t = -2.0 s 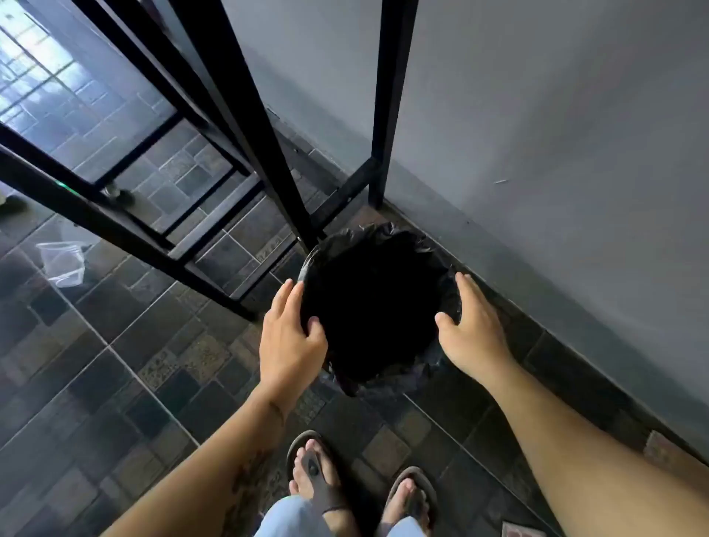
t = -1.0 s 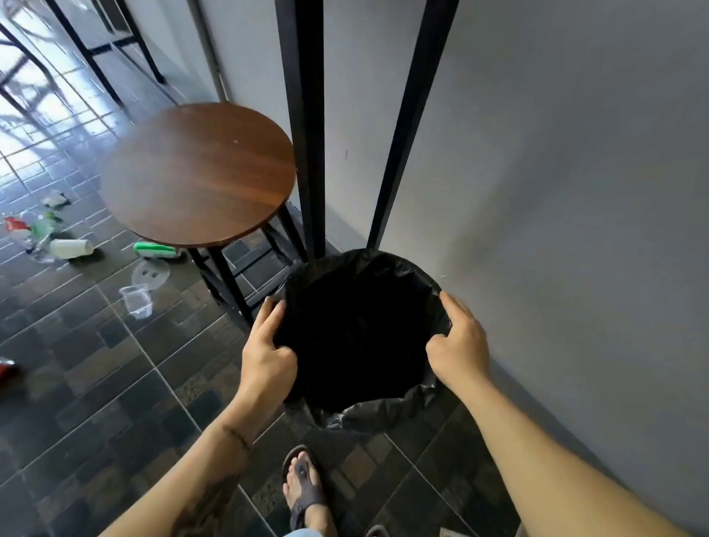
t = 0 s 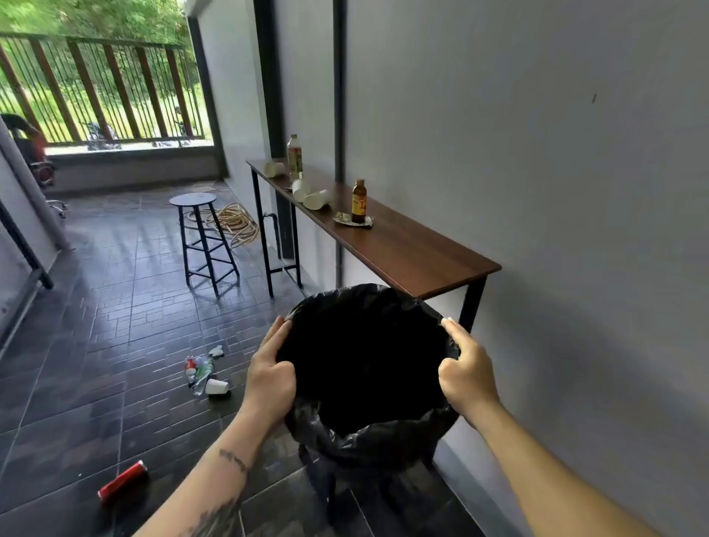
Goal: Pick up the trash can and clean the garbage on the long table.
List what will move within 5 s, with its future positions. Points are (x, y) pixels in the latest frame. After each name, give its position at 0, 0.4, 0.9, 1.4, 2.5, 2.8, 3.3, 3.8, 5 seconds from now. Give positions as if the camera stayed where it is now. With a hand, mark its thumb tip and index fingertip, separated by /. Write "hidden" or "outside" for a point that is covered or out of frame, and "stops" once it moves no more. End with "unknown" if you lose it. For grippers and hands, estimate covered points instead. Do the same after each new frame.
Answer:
trash can with black liner: (369, 376) (282, 309) (262, 269) (278, 267) (296, 259) (289, 258) (282, 255) (279, 251) (256, 245)
small brown glass bottle: (359, 203) (359, 203) (359, 203) (359, 203) (344, 199) (293, 209) (270, 261) hidden hidden
colorful snack wrapper: (352, 220) (352, 220) (352, 220) (352, 220) (326, 213) (274, 227) (257, 247) stops
left hand: (284, 376)/(293, 319) (215, 306)/(222, 271) (213, 270)/(217, 245) (236, 261)/(244, 239) (268, 248)/(283, 233) (266, 245)/(281, 232) (253, 244)/(267, 231) (248, 243)/(261, 229) (223, 237)/(230, 222)
right hand: (455, 369)/(443, 318) (344, 292)/(344, 260) (301, 244)/(309, 224) (334, 213)/(356, 203) (338, 206)/(344, 208) (285, 217)/(290, 219) (282, 242)/(288, 240) (315, 205)/(319, 191) (264, 226)/(268, 213)

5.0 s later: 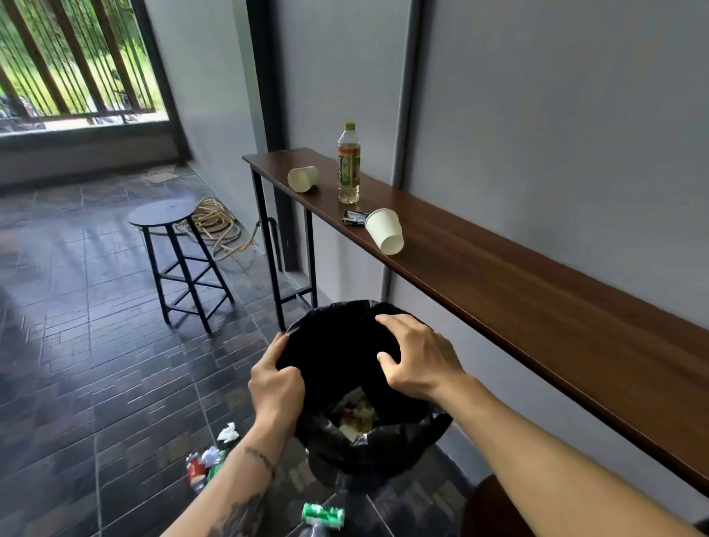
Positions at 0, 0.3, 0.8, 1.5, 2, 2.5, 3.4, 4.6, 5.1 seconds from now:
trash can with black liner: (360, 390) (340, 366) (317, 325) (313, 302) (303, 295) (315, 271) (307, 258) (298, 267) (294, 259)
white paper cup: (384, 230) (384, 230) (384, 231) (311, 274) (286, 345) stops
left hand: (290, 382)/(291, 332) (268, 351)/(274, 307) (255, 312)/(259, 278) (253, 291)/(253, 262) (244, 282)/(248, 252) (269, 266)/(264, 243) (268, 253)/(258, 233) (251, 265)/(247, 241) (245, 262)/(238, 238)
right hand: (381, 353)/(375, 313) (378, 282)/(381, 250) (377, 246)/(399, 217) (319, 281)/(310, 252) (333, 235)/(334, 208) (352, 222)/(351, 202) (347, 184)/(363, 169) (312, 192)/(306, 171) (313, 189)/(292, 169)

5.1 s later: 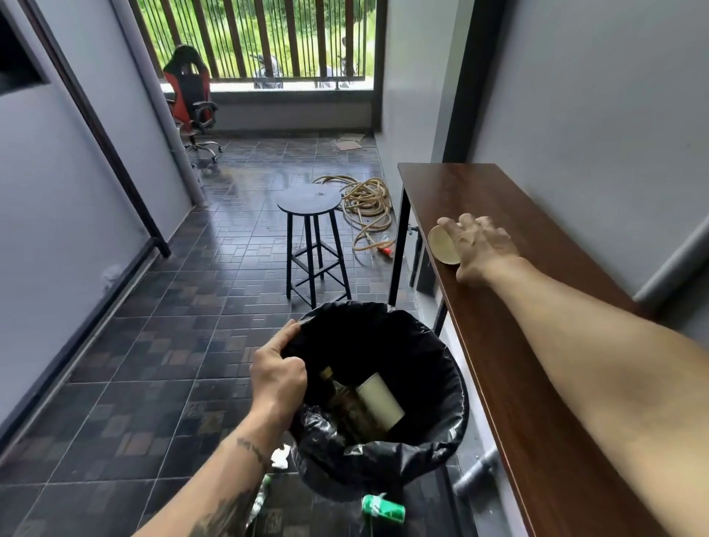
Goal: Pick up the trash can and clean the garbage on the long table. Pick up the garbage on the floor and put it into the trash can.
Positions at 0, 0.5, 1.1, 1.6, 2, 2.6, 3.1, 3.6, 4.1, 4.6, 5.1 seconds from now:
trash can with black liner: (374, 399) (368, 396) (352, 425) (342, 440) (321, 441) (234, 456) (222, 503) (242, 435) (272, 372) (310, 393) (316, 388)
white paper cup: (448, 244) (431, 235) (348, 382) (313, 408) stops
left hand: (293, 378)/(306, 325) (279, 374)/(290, 320) (267, 394)/(276, 344) (251, 416)/(257, 363) (218, 414)/(231, 360) (123, 407)/(164, 355) (112, 451)/(171, 389) (197, 369)/(226, 344) (251, 329)/(272, 318) (291, 360)/(304, 350) (292, 369)/(306, 357)
right hand: (464, 269)/(443, 223) (435, 259)/(440, 220) (341, 407)/(355, 362) (361, 410)/(374, 360) (358, 407)/(382, 353) (285, 497)/(291, 473) outside/(321, 519) (258, 488)/(303, 461) (275, 397)/(301, 397) (314, 415)/(334, 410) (312, 411)/(335, 402)

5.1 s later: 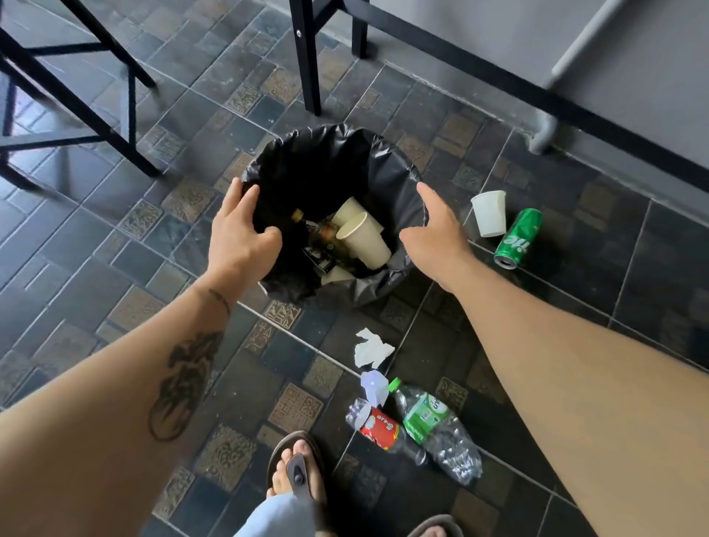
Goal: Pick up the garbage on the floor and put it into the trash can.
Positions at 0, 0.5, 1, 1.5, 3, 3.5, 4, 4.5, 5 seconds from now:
crumpled white tissues: (372, 350) (372, 350) (374, 346) (390, 367) (280, 228) stops
green-label water bottle: (434, 428) (434, 428) (414, 408) (448, 365) (348, 213) stops
red-label plastic bottle: (382, 431) (382, 431) (382, 431) (382, 431) (382, 431) (399, 372) (531, 275) (508, 209) (501, 192)
left hand: (267, 234)/(256, 188) (374, 409)/(385, 370) (369, 403)/(392, 354) (388, 386)/(396, 360) (411, 401)/(423, 367) (400, 386)/(402, 350) (528, 300)/(521, 269) (509, 220)/(504, 216) (498, 205)/(495, 193)
right hand: (413, 234)/(421, 181) (449, 439)/(451, 380) (424, 433)/(427, 384) (453, 379)/(462, 349) (471, 392)/(487, 359) (491, 369)/(506, 333) (604, 311)/(623, 277) (554, 261)/(585, 239) (502, 245)/(534, 223)

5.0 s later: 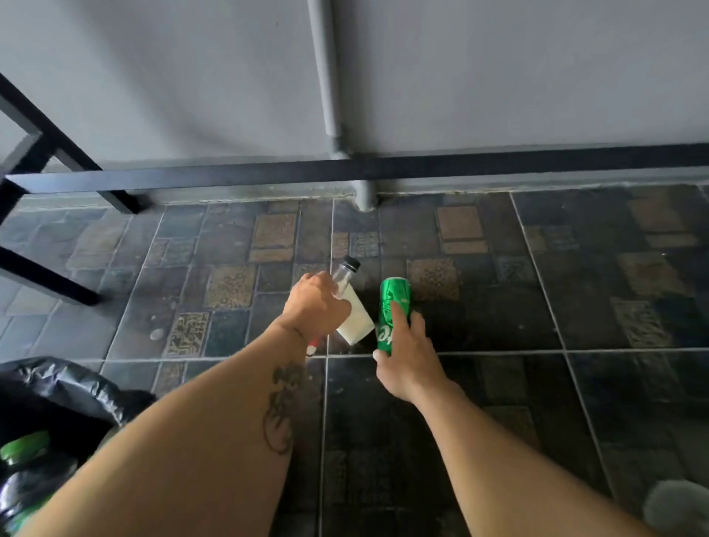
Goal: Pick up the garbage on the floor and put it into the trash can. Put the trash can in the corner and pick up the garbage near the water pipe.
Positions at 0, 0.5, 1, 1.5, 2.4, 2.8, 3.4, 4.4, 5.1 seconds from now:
trash can with black liner: (55, 415) (55, 415) (55, 415) (55, 415) outside hidden hidden hidden outside
red-label plastic bottle: (336, 286) (242, 304) hidden outside stops
white paper cup: (352, 317) (337, 317) outside outside outside stops
green Sprite can: (393, 312) (425, 311) outside outside stops
left hand: (340, 303)/(333, 288) (314, 322)/(309, 289) outside outside unknown
right hand: (376, 349)/(396, 298) (411, 366)/(427, 287) outside outside/(10, 385) unknown

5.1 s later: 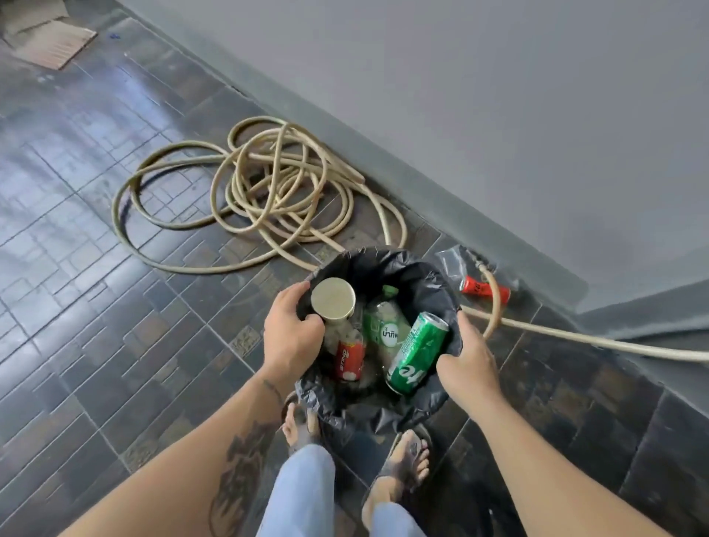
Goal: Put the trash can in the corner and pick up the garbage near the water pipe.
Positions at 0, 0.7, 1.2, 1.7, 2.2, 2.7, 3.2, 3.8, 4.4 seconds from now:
trash can with black liner: (377, 338) (331, 312) (325, 311) stops
red Coca-Cola can: (485, 290) (485, 290) (485, 290) (485, 290) (485, 290) (482, 293) (532, 288) (419, 268) (297, 298)
clear plastic cup: (453, 262) (453, 262) (453, 262) (453, 262) (457, 274) (446, 277) (465, 271) (359, 266) hidden
clear plastic cup: (504, 278) (504, 278) (504, 278) (504, 278) (504, 278) (499, 281) (556, 283) (448, 266) (324, 290)
left hand: (312, 323)/(310, 284) (295, 283)/(290, 276) (411, 242)/(421, 235) (463, 272)/(467, 261) (448, 275)/(464, 262) (438, 278)/(438, 269) (470, 272)/(460, 274) (379, 265)/(365, 273) (283, 305)/(286, 289)
right hand: (451, 363)/(460, 307) (380, 306)/(379, 273) (490, 286)/(496, 265) (515, 294)/(522, 258) (493, 301)/(507, 268) (493, 307)/(506, 286) (536, 304)/(565, 291) (421, 276)/(443, 283) (342, 294)/(356, 286)

